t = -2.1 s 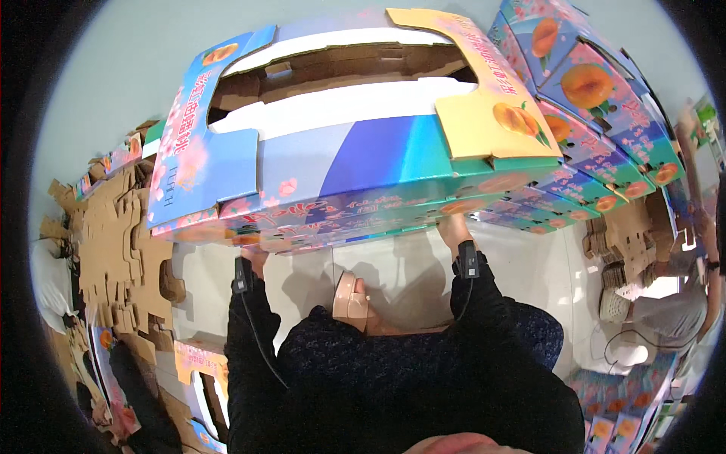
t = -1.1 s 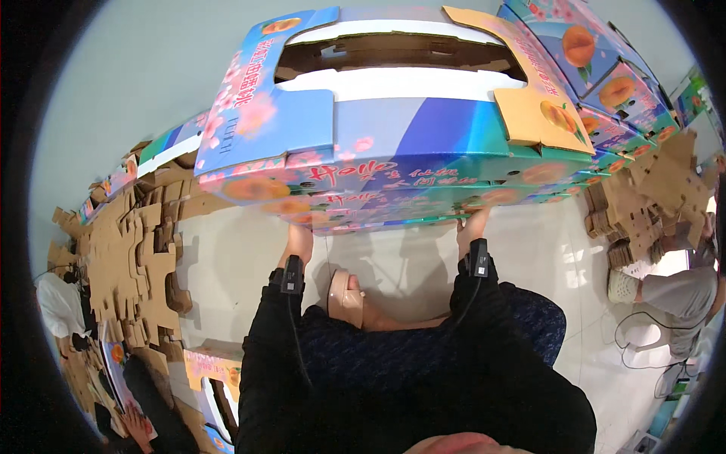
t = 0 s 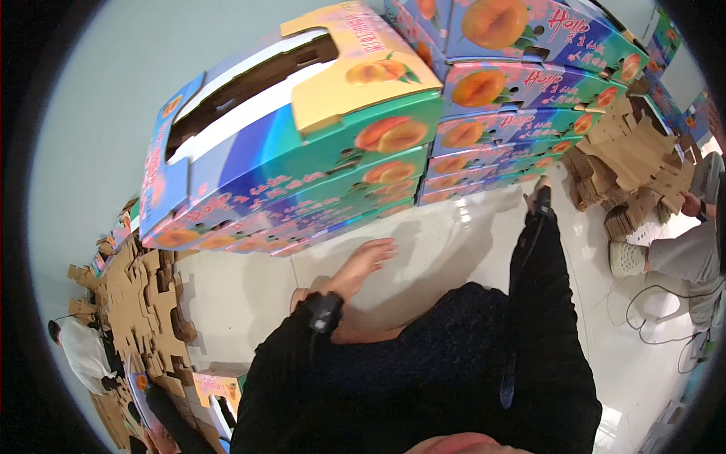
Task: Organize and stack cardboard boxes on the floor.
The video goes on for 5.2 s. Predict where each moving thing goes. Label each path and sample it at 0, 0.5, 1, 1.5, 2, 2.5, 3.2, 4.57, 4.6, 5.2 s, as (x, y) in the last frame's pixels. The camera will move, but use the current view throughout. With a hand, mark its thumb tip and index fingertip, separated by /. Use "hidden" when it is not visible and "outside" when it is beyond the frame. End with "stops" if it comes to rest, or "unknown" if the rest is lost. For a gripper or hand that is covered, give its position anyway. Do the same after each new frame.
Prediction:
stack of peach-print boxes: (289, 176) (289, 176) (289, 176) (289, 176) (289, 176) (289, 176) (303, 153) (350, 153) stops
stack of peach-print boxes: (516, 102) (492, 118) (538, 127) (605, 188) stops
peach-print box with yellow flap: (219, 406) (219, 406) (219, 406) (219, 406) (219, 406) (219, 406) (219, 406) (232, 414) (231, 414) (174, 404)
left hand: (384, 250)/(390, 241) (441, 211)/(423, 192) (446, 218)/(422, 198) (495, 199)/(494, 190) (459, 236)/(469, 223) (282, 255)/(282, 252) (284, 233)/(274, 222) (264, 405)/(231, 404) (264, 404)/(230, 404) (228, 416)/(188, 413)
right hand: (542, 172)/(534, 174) (549, 166)/(536, 159) (572, 207)/(558, 205) (587, 297)/(580, 284) (560, 276)/(563, 265) (526, 198)/(508, 183) (417, 191)/(408, 174) (411, 266)/(417, 252) (411, 268)/(417, 254) (329, 332)/(309, 279)

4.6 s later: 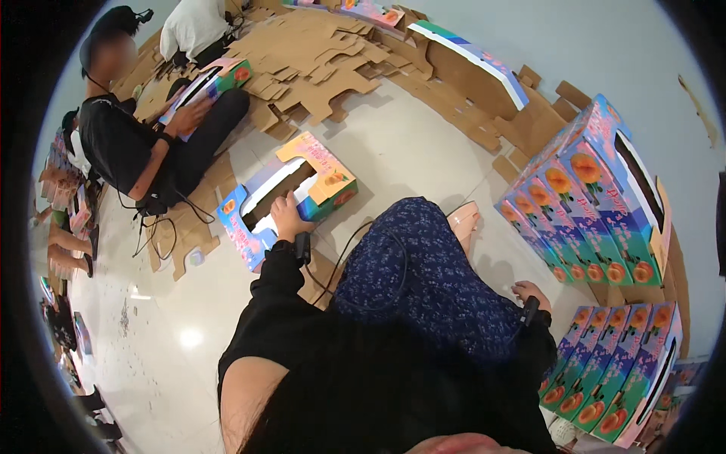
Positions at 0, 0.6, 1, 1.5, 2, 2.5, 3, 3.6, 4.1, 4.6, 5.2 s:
peach-print box with yellow flap: (286, 195) (340, 137) (471, 202) (474, 242) (567, 250) hidden (663, 389) (665, 381) stops
peach-print box with salmon flap: hidden hidden (341, 246) (341, 246) (341, 246) (341, 246) (341, 246) (341, 246) (291, 209) (292, 203) (421, 178)
left hand: (312, 223)/(291, 189) (352, 205)/(343, 159) (425, 266)/(458, 231) (441, 304)/(483, 275) (471, 361)/(451, 368) (473, 261)/(489, 254) (473, 276)/(486, 272) (467, 276)/(478, 271) (349, 214)/(330, 172) (335, 219)/(312, 180) (433, 255)/(455, 200)
right hand: (513, 288)/(516, 286) (518, 263)/(539, 233) (491, 330)/(541, 285) (494, 345)/(521, 316) (565, 397)/(585, 373) unknown

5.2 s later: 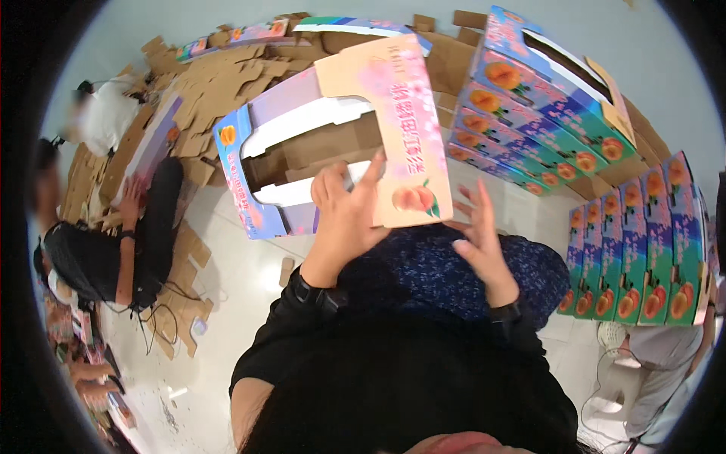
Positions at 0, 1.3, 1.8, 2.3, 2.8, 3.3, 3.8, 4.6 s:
peach-print box with salmon flap: (329, 148) (492, 165) (598, 105) (587, 67) (579, 73) stops
left hand: (390, 218)/(382, 157) (296, 186)/(290, 158) (431, 54)/(429, 30) (511, 33)/(499, 15) (478, 57)/(445, 33) (404, 196)/(412, 185) (357, 185)/(370, 193) (366, 175)/(375, 179)
right hand: (453, 241)/(482, 181) (581, 272)/(577, 260) (666, 190)/(657, 163) (639, 126)/(637, 121) (610, 153)/(622, 158) (502, 225)/(508, 217) (524, 198)/(525, 208) (530, 168)/(559, 160)

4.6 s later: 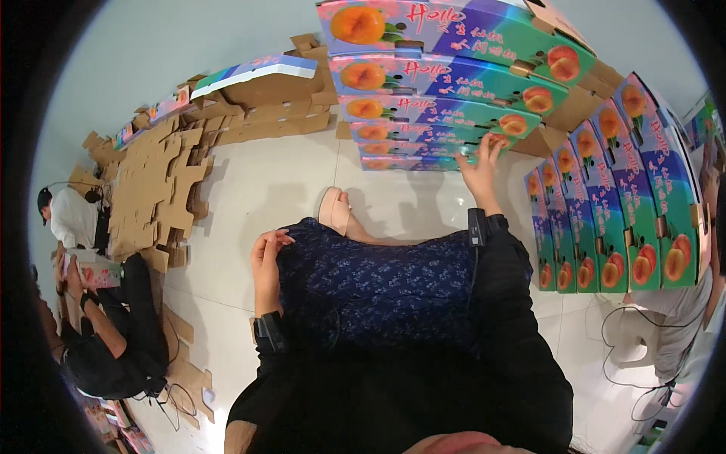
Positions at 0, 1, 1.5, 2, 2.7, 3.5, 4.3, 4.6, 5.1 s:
left hand: (273, 234)/(284, 234) (373, 143)/(346, 108) (361, 155)/(345, 133) (370, 162)/(368, 142) (365, 171)/(360, 141) (369, 142)/(363, 132) (377, 145)/(361, 126) (382, 153)/(360, 124) (370, 142)/(336, 112)
right hand: (457, 154)/(489, 133) (484, 144)/(520, 128) (497, 146)/(529, 143) (484, 161)/(500, 145) (492, 166)/(506, 156) (509, 148)/(515, 139) (511, 144)/(516, 143) (514, 146)/(512, 147) (520, 138)/(536, 131)

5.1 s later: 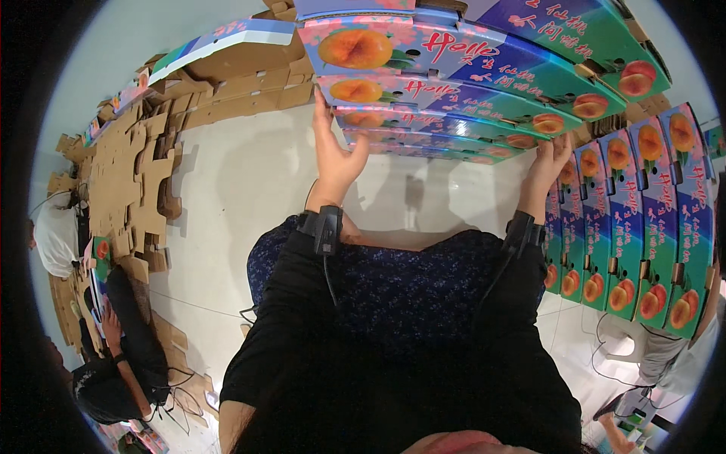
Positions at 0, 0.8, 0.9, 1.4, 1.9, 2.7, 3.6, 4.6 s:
peach-print box with salmon flap: (499, 14) (502, 16) (503, 15) outside stops
peach-print box with salmon flap: hidden hidden hidden (200, 307) (200, 307) (200, 307) (200, 307) (199, 291)
left hand: (364, 131)/(318, 92) (364, 127)/(321, 87) (363, 126)/(322, 88) (328, 126)/(263, 94) (237, 243)/(213, 213) (240, 299)/(200, 294) (216, 278)/(196, 266) (236, 291)/(200, 267)
right hand: (548, 136)/(564, 128) (544, 139)/(568, 131) (543, 141)/(567, 131) (574, 156)/(605, 153) (507, 203)/(511, 195) (464, 232)/(466, 222) (466, 230)/(469, 223) (460, 233)/(465, 224)

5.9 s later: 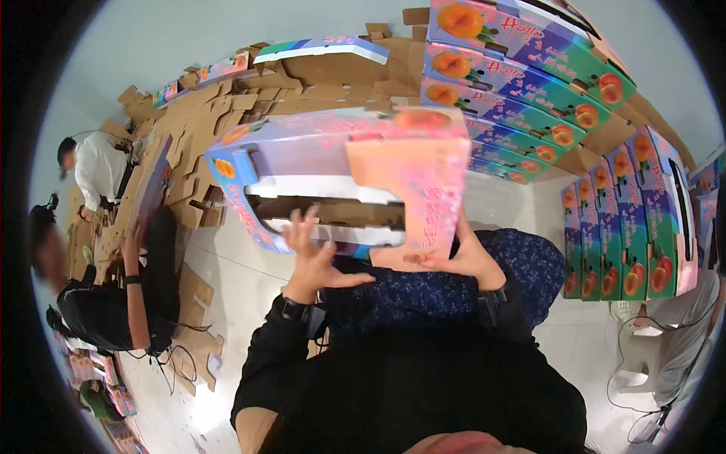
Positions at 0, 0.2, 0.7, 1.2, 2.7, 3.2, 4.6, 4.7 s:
peach-print box with salmon flap: (340, 187) (349, 207) (358, 223) (545, 160) (692, 230) (690, 205) stops
left hand: (365, 265)/(329, 231) (253, 238)/(210, 221) (238, 221)/(246, 206) (313, 221)/(349, 135) (655, 228)/(661, 174) (591, 209)/(594, 192) (422, 5)/(436, 12) (429, 4)/(451, 14)
right hand: (426, 265)/(454, 188) (428, 285)/(429, 241) (457, 294)/(458, 262) (566, 313)/(558, 303) (684, 311)/(690, 319) (696, 276)/(701, 280) (633, 95)/(614, 89) (634, 87)/(611, 72)

